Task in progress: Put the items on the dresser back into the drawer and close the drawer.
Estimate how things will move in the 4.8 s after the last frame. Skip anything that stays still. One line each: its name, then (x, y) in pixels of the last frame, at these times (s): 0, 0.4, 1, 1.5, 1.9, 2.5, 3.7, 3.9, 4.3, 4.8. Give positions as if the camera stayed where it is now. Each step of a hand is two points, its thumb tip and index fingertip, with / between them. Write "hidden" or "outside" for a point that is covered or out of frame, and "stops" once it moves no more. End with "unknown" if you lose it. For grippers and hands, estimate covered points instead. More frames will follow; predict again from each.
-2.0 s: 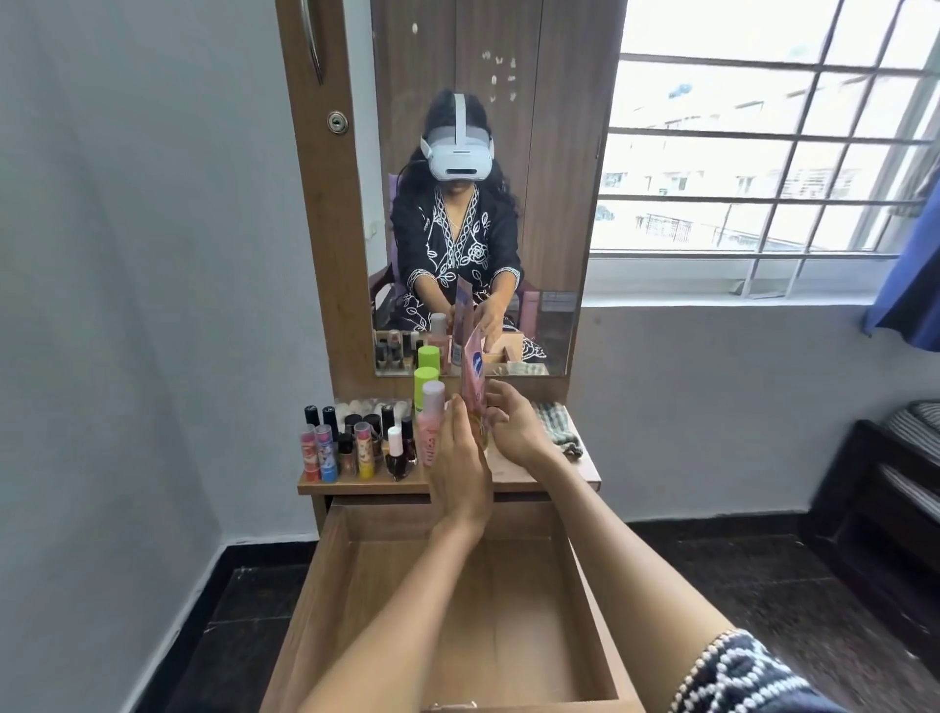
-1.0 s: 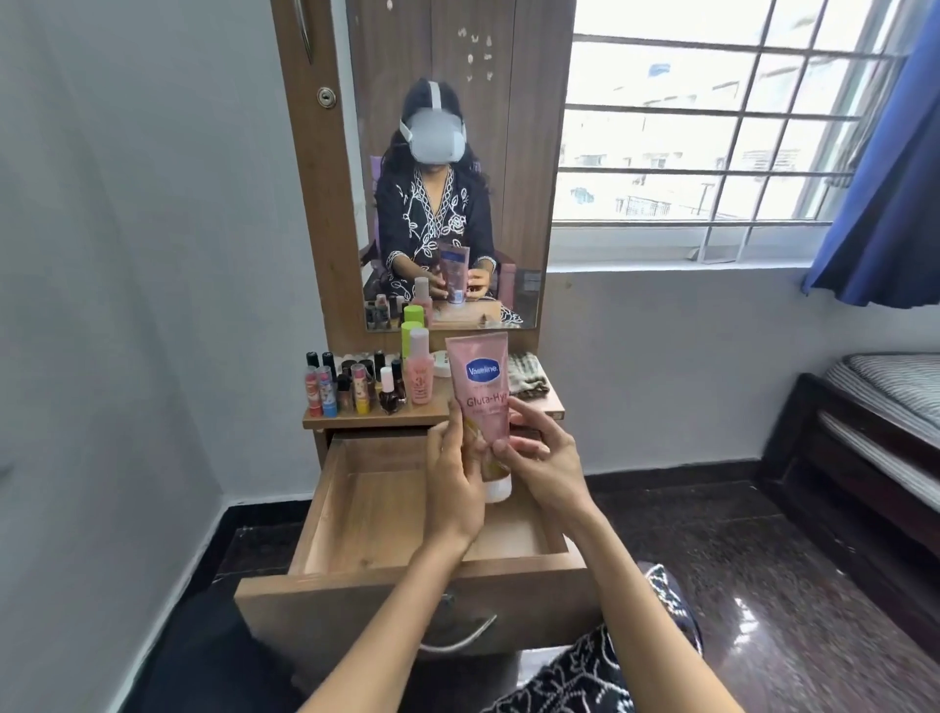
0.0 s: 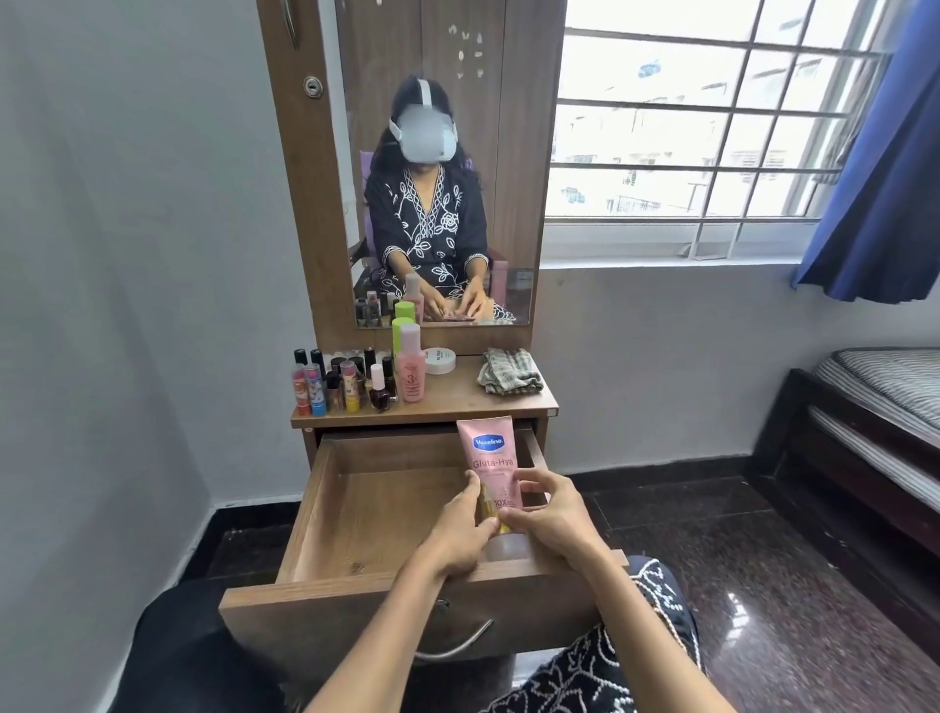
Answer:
pink Vaseline lotion tube: (495, 478) (501, 500) (506, 516) (507, 524) (506, 522) (511, 532) stops
pink bottle with pale cap: (411, 365) (411, 365) (411, 365) (411, 365) (411, 365) (411, 365) (435, 361) (443, 407) (449, 464) (451, 475)
left hand: (498, 516)/(472, 463) (505, 545)/(486, 492) (509, 553)/(509, 548) (509, 555)/(504, 555) (503, 548)/(496, 544) (428, 434)/(414, 408) (428, 346)/(417, 313) (444, 394)/(430, 361) (445, 442)/(437, 418) (445, 486)/(437, 460)
right hand: (495, 511)/(509, 472) (509, 523)/(508, 504) (514, 527)/(507, 514) (515, 523)/(505, 521) (512, 519)/(509, 506) (480, 465)/(471, 453) (431, 356)/(432, 342) (441, 406)/(442, 384) (448, 466)/(449, 432) (459, 504)/(458, 466)

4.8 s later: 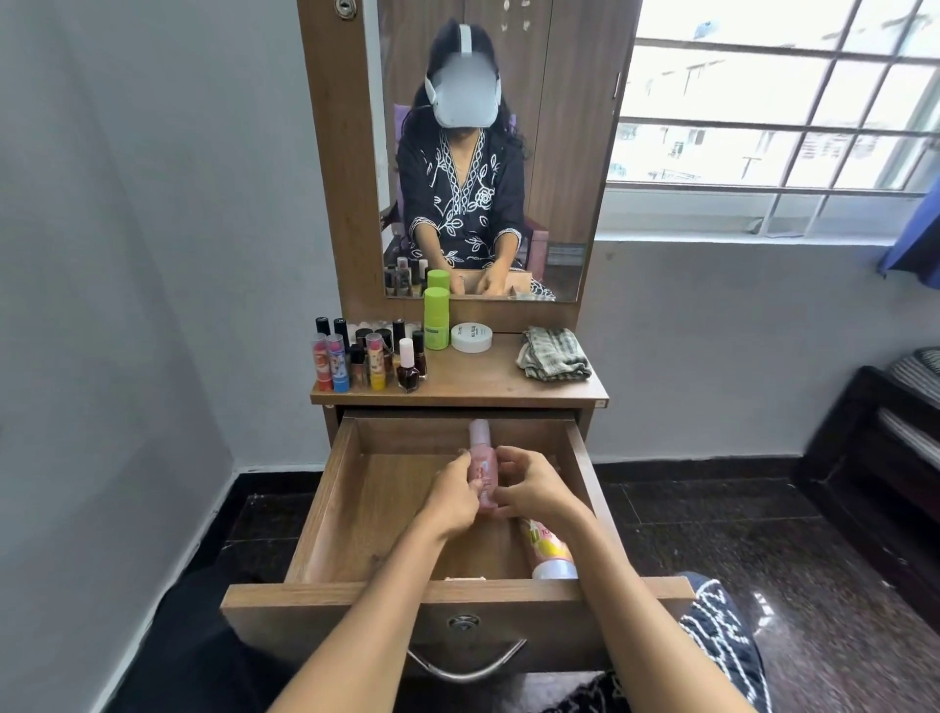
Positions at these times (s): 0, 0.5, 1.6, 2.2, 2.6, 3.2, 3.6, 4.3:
pink bottle with pale cap: (482, 466) (483, 482) (485, 488) stops
lime green bottle: (436, 319) (436, 319) (436, 319) (436, 319) (441, 310) (443, 310) (453, 293) (452, 394)
round white cream jar: (472, 337) (472, 337) (472, 337) (472, 337) (465, 333) (462, 336) (470, 333) (504, 441)
left hand: (476, 479)/(468, 448) (485, 514)/(482, 485) (486, 484)/(462, 472) (438, 299)/(414, 270) (462, 305)/(437, 261) (448, 297)/(438, 282) (457, 288)/(446, 266) (468, 363)/(446, 341)
right hand: (491, 501)/(491, 457) (475, 522)/(480, 487) (492, 512)/(494, 501) (490, 346)/(487, 316) (456, 340)/(471, 309) (452, 338)/(466, 328) (454, 336)/(477, 321) (476, 449)/(501, 415)

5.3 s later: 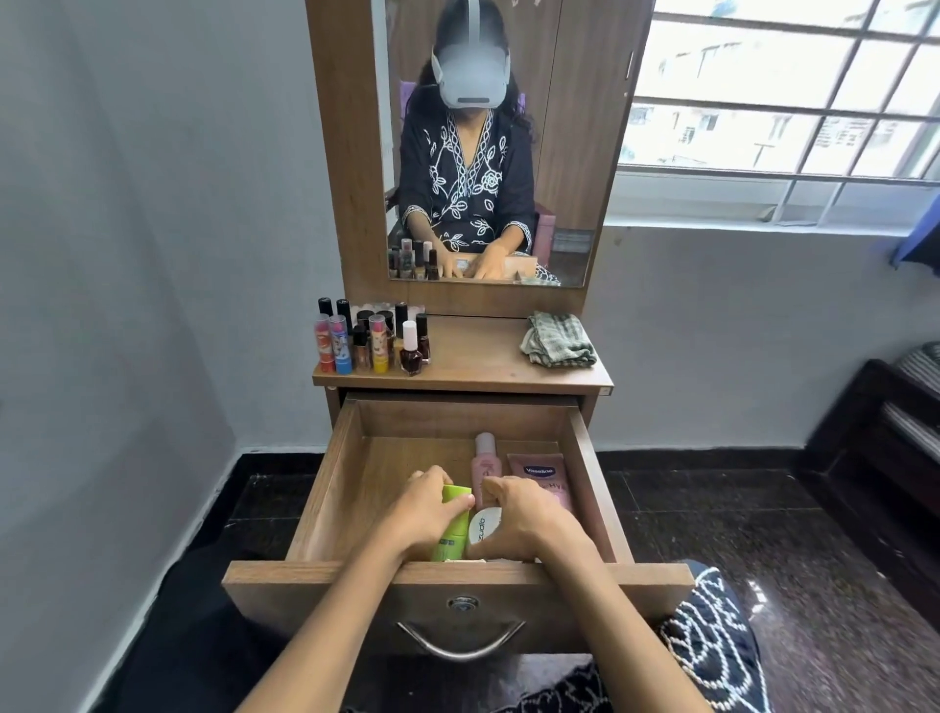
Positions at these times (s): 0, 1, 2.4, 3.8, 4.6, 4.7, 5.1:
lime green bottle: (454, 523) (459, 532) (459, 534) (423, 526) stops
red and pink lip balm: (325, 345) (325, 345) (325, 345) hidden (335, 507) (336, 517) (339, 532)
blue and purple lip balm: (341, 345) (341, 345) (341, 345) (338, 354) (359, 496) (360, 508) (360, 528)
left hand: (470, 489)/(450, 482) (470, 508)/(462, 495) (464, 496)/(439, 498) (319, 323)/(328, 321) (339, 474)/(350, 458) (347, 490)/(353, 474) (345, 529)/(352, 514)
right hand: (464, 552)/(484, 508) (499, 543)/(485, 511) (486, 528)/(483, 483) (330, 339)/(333, 329) (352, 486)/(337, 465) (353, 501)/(345, 481) (349, 524)/(344, 508)

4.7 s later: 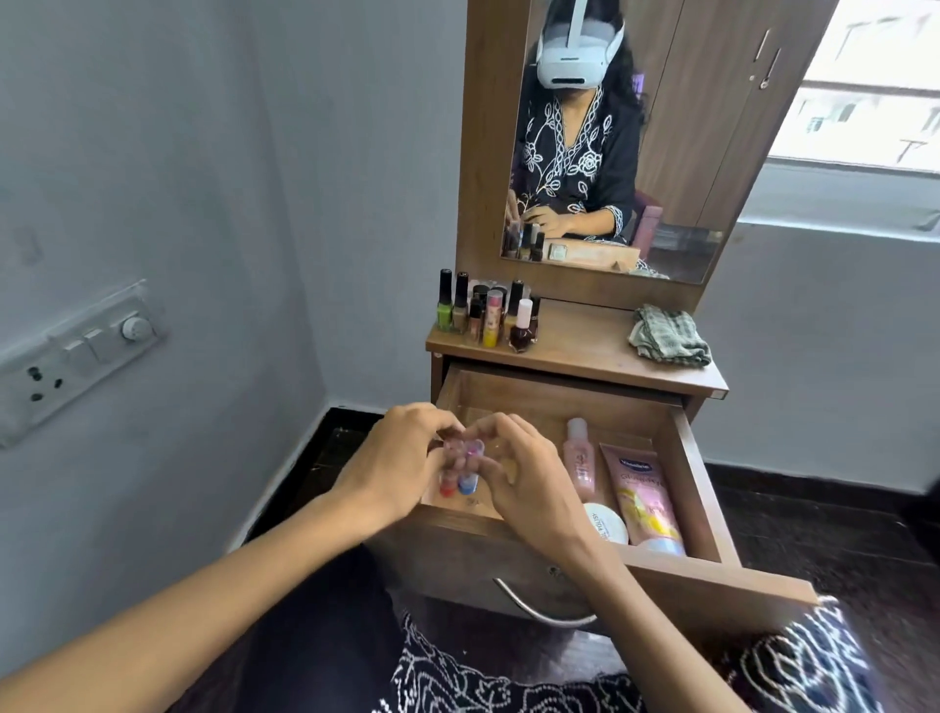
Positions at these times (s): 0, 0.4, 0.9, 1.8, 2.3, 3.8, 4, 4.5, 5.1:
red and pink lip balm: (448, 473) (444, 488) (444, 491) stops
blue and purple lip balm: (468, 469) (463, 488) (463, 490) (463, 499) stops
green nail polish with black cap: (445, 301) (445, 301) (445, 301) (445, 301) (445, 301) (445, 301) (444, 299) (440, 300) (467, 377)
beige nail polish with slim black cap: (460, 303) (460, 303) (460, 303) (460, 303) (460, 303) hidden (456, 314) (454, 313) (493, 375)
left hand: (466, 450)/(471, 436) (455, 486)/(461, 473) (455, 488)/(461, 478) (457, 503)/(462, 487) (452, 497)/(464, 476) (444, 294)/(448, 250) (438, 284)/(447, 275) (438, 274)/(447, 269) (474, 331)/(488, 319)
right hand: (470, 460)/(466, 441) (460, 482)/(457, 466) (457, 485)/(454, 472) (450, 502)/(457, 498) (449, 503)/(458, 485) (466, 267)/(458, 245) (458, 278)/(459, 275) (454, 266)/(456, 269) (491, 351)/(479, 328)

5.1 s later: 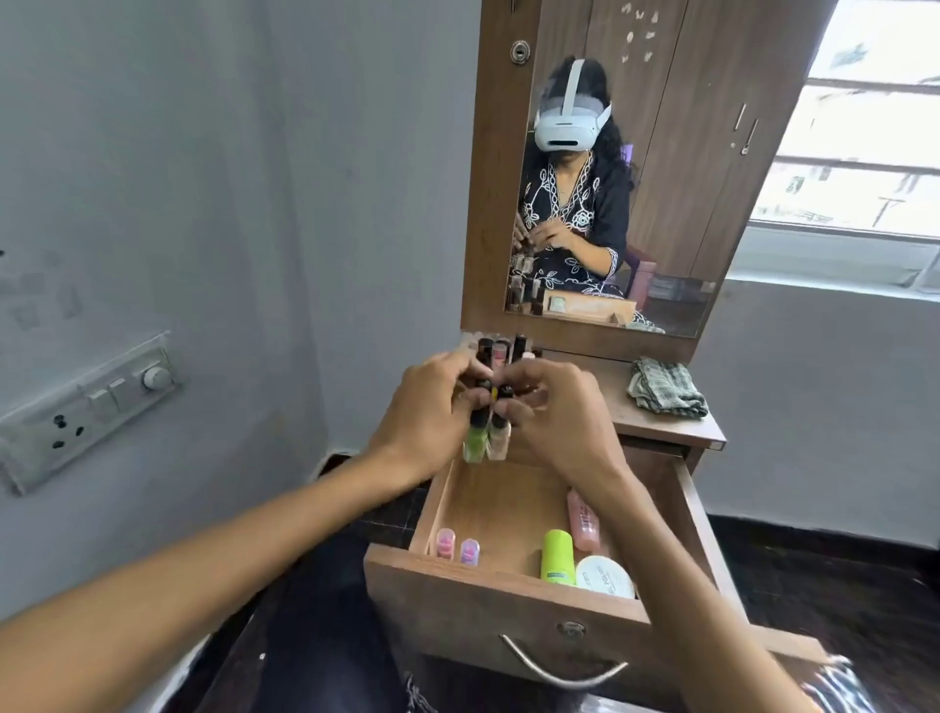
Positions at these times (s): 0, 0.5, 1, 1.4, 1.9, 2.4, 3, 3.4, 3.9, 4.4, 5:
green nail polish with black cap: (476, 429) (503, 530) (497, 552) (495, 554) (490, 556) stops
beige nail polish with slim black cap: (499, 428) (521, 543) (513, 554) (511, 558) stops
pale nail polish with wide dark cap: (485, 348) (485, 348) (485, 348) (485, 348) (485, 348) (485, 348) (485, 348) (485, 348) (483, 342) (481, 336) (505, 319)
pink nail polish with wide dark cap: hidden (505, 347) (505, 347) (505, 347) (505, 347) (505, 347) (505, 347) (505, 347) (502, 341) (499, 335) (526, 325)
left hand: (482, 386)/(495, 374) (503, 508)/(521, 499) (499, 534)/(516, 529) (497, 540)/(512, 537) (495, 550)/(502, 539) (494, 546)/(505, 521) (504, 447)/(516, 425) (481, 306)/(488, 298) (486, 342)/(492, 334) (478, 334)/(487, 324) (510, 305)/(512, 295)
right hand: (497, 405)/(486, 383) (518, 536)/(513, 517) (502, 558)/(505, 539) (500, 562)/(501, 541) (502, 565)/(500, 550) (493, 562)/(501, 536) (513, 476)/(524, 462) (515, 305)/(500, 291) (495, 347)/(494, 331) (492, 337)/(488, 318) (525, 299)/(503, 290)

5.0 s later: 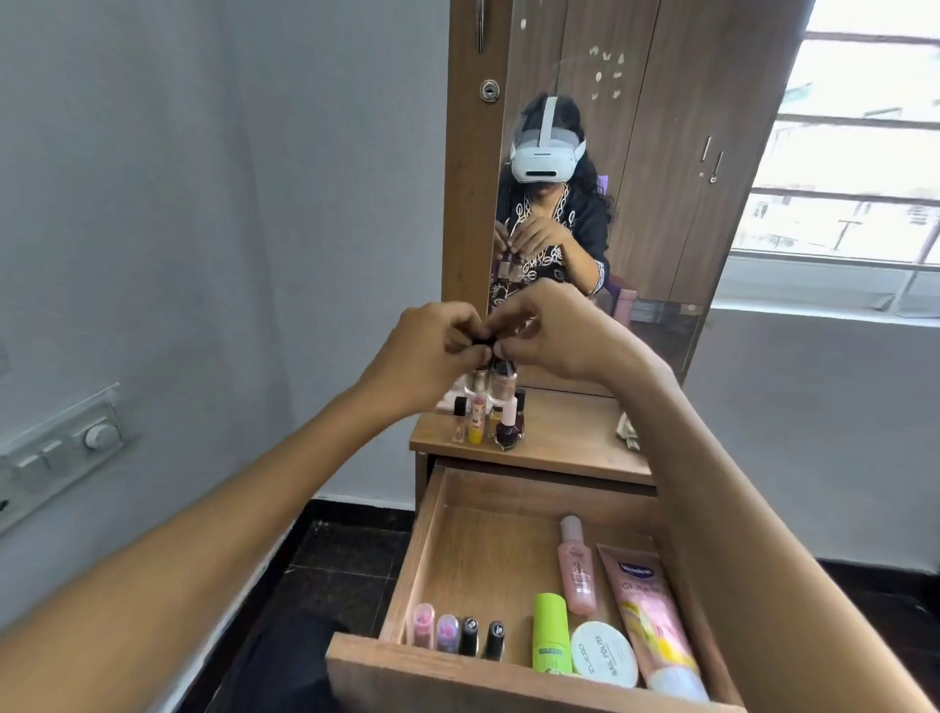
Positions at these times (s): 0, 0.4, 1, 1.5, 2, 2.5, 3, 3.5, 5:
pale nail polish with wide dark cap: (480, 369) (505, 548) (512, 598) (513, 608) (515, 616) (514, 618) (512, 624) (512, 624) hidden
pink nail polish with wide dark cap: (504, 375) (531, 553) (526, 632) (525, 646) (521, 648) (523, 651) (526, 647) (526, 647) hidden
small peach bottle with black cap: (458, 420) (458, 420) (458, 420) (458, 420) (458, 420) (458, 420) (458, 420) (458, 420) (429, 586)
yellow and pink lip balm: (477, 419) (477, 419) (477, 419) (477, 419) (477, 419) (477, 419) (477, 419) hidden (455, 594)
left hand: (487, 352)/(488, 341) (516, 530)/(516, 525) (503, 593)/(502, 591) (504, 598)/(498, 586) (506, 618)/(508, 589) (508, 611)/(511, 585) (485, 473)/(490, 433) (461, 412)/(464, 381) (433, 581)/(448, 565)
right hand: (502, 346)/(479, 336) (540, 531)/(508, 510) (531, 620)/(508, 581) (519, 650)/(507, 581) (507, 652)/(506, 584) (502, 638)/(513, 586) (509, 470)/(506, 451) (478, 406)/(458, 386) (452, 593)/(444, 580)

